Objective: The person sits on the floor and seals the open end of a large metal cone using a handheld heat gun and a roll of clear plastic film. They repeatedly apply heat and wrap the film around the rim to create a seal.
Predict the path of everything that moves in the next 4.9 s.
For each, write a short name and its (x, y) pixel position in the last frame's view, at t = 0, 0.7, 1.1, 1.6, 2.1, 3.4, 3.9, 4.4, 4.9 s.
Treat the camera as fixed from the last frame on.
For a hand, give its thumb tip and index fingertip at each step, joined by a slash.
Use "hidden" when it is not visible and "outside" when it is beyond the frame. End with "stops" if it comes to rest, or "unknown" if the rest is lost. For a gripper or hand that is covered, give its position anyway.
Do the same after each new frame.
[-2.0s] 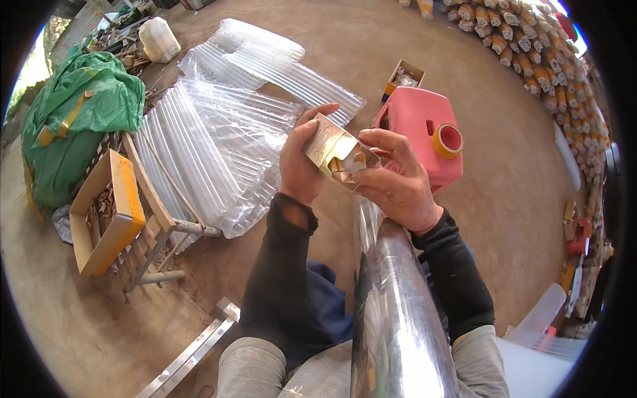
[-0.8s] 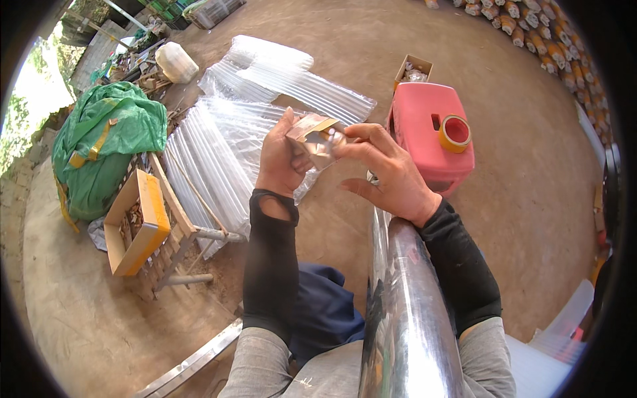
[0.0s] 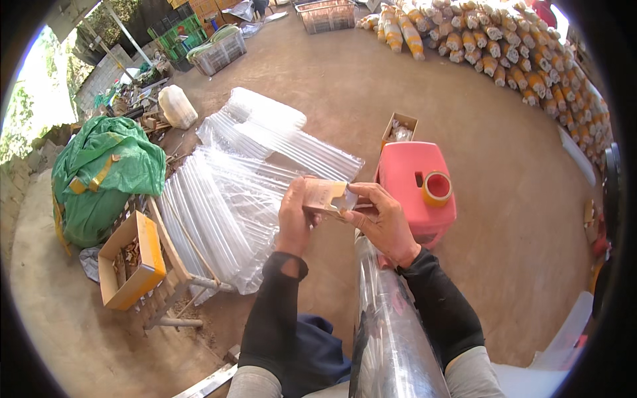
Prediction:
small gold cigarette pack: (327, 197) (350, 199) (336, 194) (340, 199) (345, 209) hidden hidden hidden hidden
large shiny metal tube (water pipe): (390, 323) (390, 323) (390, 323) (390, 323) (390, 323) (354, 317) (355, 315) (359, 320) (359, 324)
left hand: (298, 178)/(316, 180) (338, 202)/(336, 193) (313, 194)/(322, 186) (329, 202)/(327, 190) (335, 212)/(334, 194) (332, 294)/(322, 269) (336, 297)/(326, 268) (343, 308)/(322, 277) (344, 302)/(327, 274)
right hand: (350, 213)/(355, 189) (371, 196)/(373, 170) (373, 194)/(371, 173) (362, 208)/(360, 186) (361, 209)/(358, 187) (383, 340)/(373, 334) (382, 100)/(376, 100) (385, 185)/(384, 181) (371, 74)/(377, 45)

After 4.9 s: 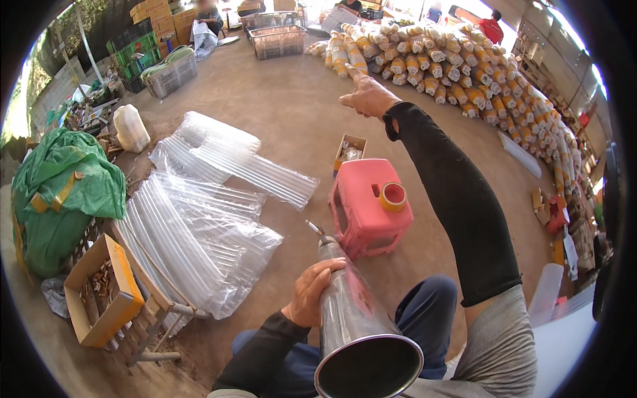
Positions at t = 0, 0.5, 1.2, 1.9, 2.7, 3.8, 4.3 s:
large shiny metal tube (water pipe): (355, 316) (360, 322) (376, 335) (390, 327) (384, 320) (376, 319) (376, 320)
left hand: (342, 295)/(331, 267) (345, 289)/(342, 262) (325, 245)/(320, 248) (336, 232)/(326, 243) stops
right hand: (345, 100)/(349, 74) (351, 244)/(347, 244) (353, 256)/(341, 248) (356, 250)/(343, 243) stops

